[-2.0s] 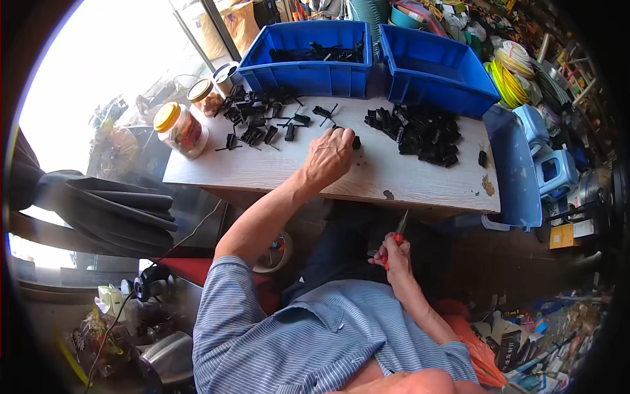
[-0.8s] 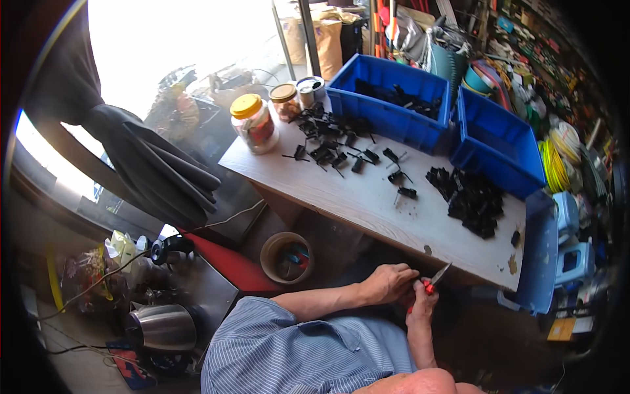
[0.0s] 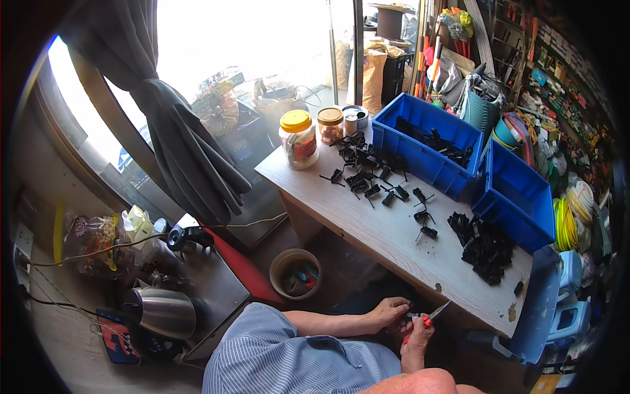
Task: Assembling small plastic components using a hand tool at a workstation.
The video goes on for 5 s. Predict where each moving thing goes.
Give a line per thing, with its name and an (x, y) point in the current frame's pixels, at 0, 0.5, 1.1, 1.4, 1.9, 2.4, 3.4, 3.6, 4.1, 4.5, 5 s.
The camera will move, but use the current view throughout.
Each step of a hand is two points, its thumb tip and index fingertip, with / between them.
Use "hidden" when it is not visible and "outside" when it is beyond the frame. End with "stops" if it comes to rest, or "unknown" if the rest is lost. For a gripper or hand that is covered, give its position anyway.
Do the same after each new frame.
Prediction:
red-handled needle-nose pliers: (429, 319) (430, 319) (430, 320) (434, 322) (436, 316) (434, 316) (418, 318) (419, 318) (422, 320) (448, 318) (435, 322)
small black plastic clip: (408, 316) (411, 319) (415, 320) (417, 320) (410, 315) (415, 303) (432, 293) (432, 293) (436, 296) (490, 252) hidden
left hand: (408, 303)/(411, 298) (415, 309)/(415, 315) (418, 310)/(413, 319) (419, 310)/(418, 317) (404, 322)/(420, 308) (410, 312)/(412, 303) (429, 296)/(429, 293) (429, 297)/(428, 294) (434, 300)/(434, 293) (482, 261)/(484, 246) (424, 240)/(431, 229)
right hand: (415, 316)/(417, 317) (416, 316)/(418, 318) (415, 317)/(416, 318) (422, 316)/(421, 319) (425, 309)/(422, 313) (425, 314)/(419, 319) (407, 318)/(409, 312) (407, 319)/(411, 311) (409, 316)/(404, 319) (438, 313)/(433, 314) (425, 321)/(421, 321)

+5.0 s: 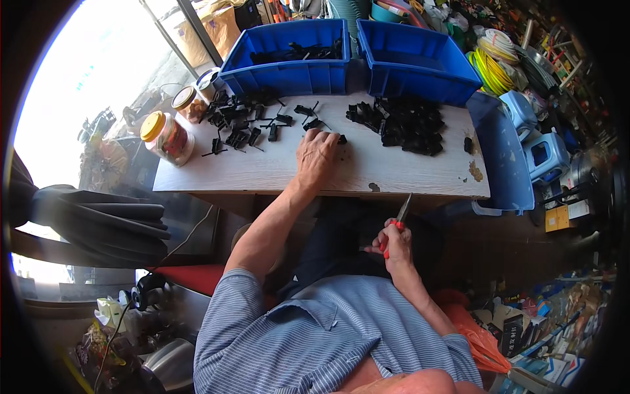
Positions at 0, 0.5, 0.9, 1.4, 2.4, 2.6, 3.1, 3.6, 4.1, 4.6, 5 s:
red-handled needle-nose pliers: (399, 222) (404, 214) (402, 217) (400, 213) (396, 215) (394, 217) (399, 213) (394, 214) (389, 218) (378, 223) (376, 224)
small black plastic clip: (339, 140) (373, 225) (379, 227) (382, 227) (377, 229) (375, 229) (371, 227) (370, 228) (363, 199) (369, 191) (368, 192)
left hand: (336, 150)/(336, 135) (371, 216)/(373, 215) (367, 206)/(381, 212) (380, 214)/(382, 219) (377, 215)/(379, 220) (376, 214)/(375, 219) (368, 217)/(375, 211) (369, 235)/(371, 218) (364, 205)/(363, 197) (369, 198)/(366, 191) (368, 200)/(366, 193)
right hand: (388, 226)/(384, 227) (388, 218)/(385, 211) (388, 224)/(387, 215) (386, 220)/(386, 215) (381, 223)/(382, 222) (379, 223)/(380, 225) (382, 216)/(384, 222) (378, 214)/(377, 218) (377, 224)/(373, 226) (366, 229)/(363, 221) (363, 232)/(361, 223)

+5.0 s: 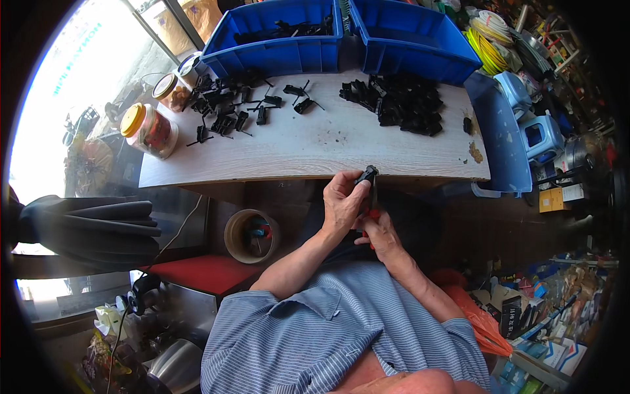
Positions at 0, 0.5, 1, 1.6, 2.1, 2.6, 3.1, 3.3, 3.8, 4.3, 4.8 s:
red-handled needle-nose pliers: (374, 207) (373, 208) (376, 211) (397, 202) (393, 206) (391, 206) (398, 198) (400, 199) (402, 198) (398, 199) (394, 208)
small black plastic clip: (303, 105) (303, 105) (303, 105) (303, 105) (301, 97) (325, 116) (381, 188) (372, 189) (380, 205) (375, 213) (371, 210)
left hand: (366, 183)/(363, 175) (365, 183)/(361, 176) (370, 186)/(367, 180) (399, 112)/(389, 100) (314, 113)/(315, 105) (330, 127)/(337, 114) (378, 191)/(380, 185) (376, 189)/(374, 183) (377, 193)/(379, 190) (379, 198)/(379, 207) (376, 205)/(377, 210)
right hand: (361, 217)/(358, 207) (361, 218)/(358, 208) (360, 221)/(357, 222) (381, 211)/(379, 205) (382, 214)/(378, 209) (378, 213)/(375, 212) (388, 194)/(381, 200) (384, 198)/(383, 202) (388, 203)/(389, 195) (383, 205)/(386, 207) (378, 211)/(382, 215)

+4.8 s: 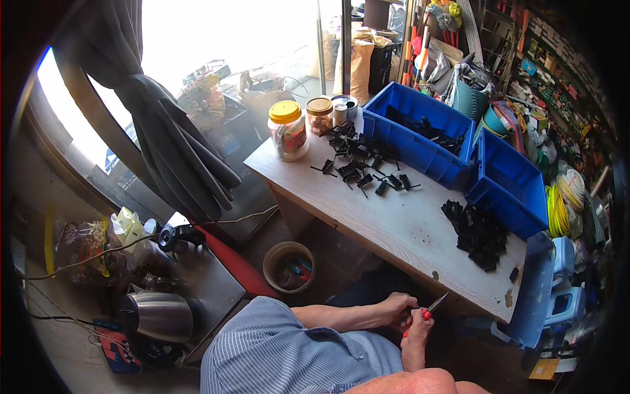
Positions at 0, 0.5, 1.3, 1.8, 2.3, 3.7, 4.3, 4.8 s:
red-handled needle-nose pliers: (428, 312) (433, 302) (432, 303) (419, 307) (418, 306) (436, 307) (432, 310) (445, 306)
small black plastic clip: (416, 303) (416, 298) (416, 297) (429, 276) (432, 279) (475, 240) hidden hidden
small black plastic clip: (406, 182) (406, 182) (406, 182) (406, 182) (406, 182) (406, 182) (419, 191) (428, 286)
left hand: (416, 303)/(414, 307) (413, 293)/(418, 294) (410, 305)/(413, 294) (421, 280)/(422, 274) (426, 283)/(426, 278) (468, 250)/(469, 235) (423, 202)/(425, 197) (425, 280)/(426, 284)
right hand: (415, 308)/(416, 312) (421, 297)/(420, 304) (424, 299)/(420, 301) (406, 306)/(405, 302) (406, 306)/(405, 300) (422, 305)/(420, 304) (421, 307)/(417, 310) (433, 301)/(433, 298)

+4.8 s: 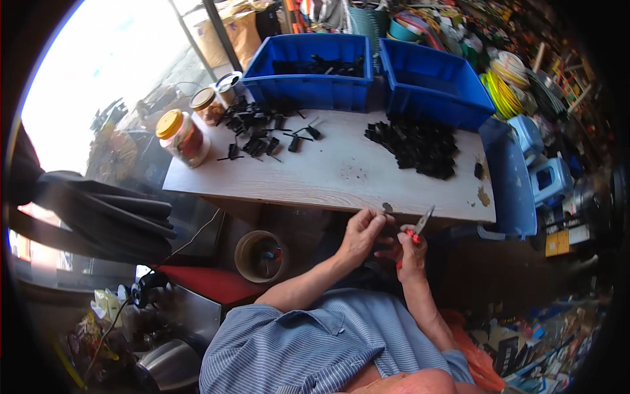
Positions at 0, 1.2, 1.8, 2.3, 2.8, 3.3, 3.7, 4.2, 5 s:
red-handled needle-nose pliers: (416, 233) (405, 241) (412, 232) (404, 231) (390, 242) (389, 243) (389, 245) (393, 244) (412, 243)
small black plastic clip: (385, 223) (383, 251) (387, 244) (383, 232) (385, 212) (388, 212) (389, 214) (396, 212) hidden
left hand: (382, 217)/(385, 220) (389, 239)/(389, 242) (383, 255)/(390, 231) (379, 238)/(378, 229) (383, 217)/(382, 209) (387, 218)/(386, 211) (387, 219)/(385, 213) (397, 216)/(391, 210) (332, 137)/(336, 127)
right hand: (401, 234)/(400, 230) (391, 243)/(394, 247) (398, 232)/(399, 232) (393, 233)/(391, 236) (377, 246)/(375, 239) (376, 246)/(375, 240) (376, 246)/(374, 241) (380, 239)/(377, 242) (401, 246)/(398, 244)

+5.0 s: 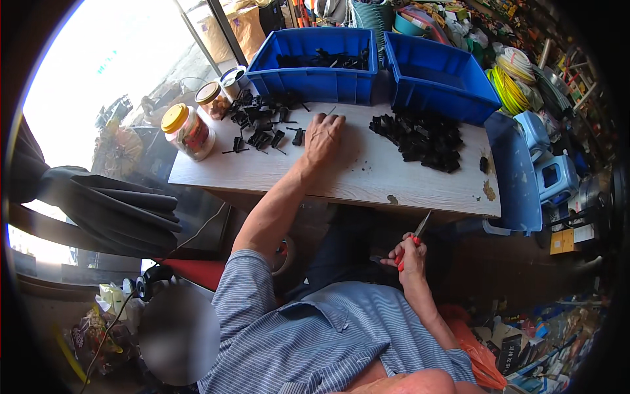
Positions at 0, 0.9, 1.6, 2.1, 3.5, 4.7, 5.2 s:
red-handled needle-nose pliers: (416, 236) (409, 232) (402, 236) (399, 236) (401, 237) (403, 230) (408, 228)
small black plastic clip: (326, 118) (384, 237) (377, 240) (380, 237) hidden (378, 238) (384, 226)
left hand: (336, 130)/(341, 119) (395, 228)/(393, 226) (374, 218)/(388, 234) (373, 219)/(387, 225) (386, 233)/(384, 237) (374, 255)/(382, 231) (383, 235)/(381, 226)
right hand: (405, 238)/(403, 237) (393, 236)/(390, 230) (387, 241)/(386, 236) (384, 240)/(385, 236) (387, 241)/(390, 244) (389, 230)/(389, 236) (397, 226)/(393, 231)

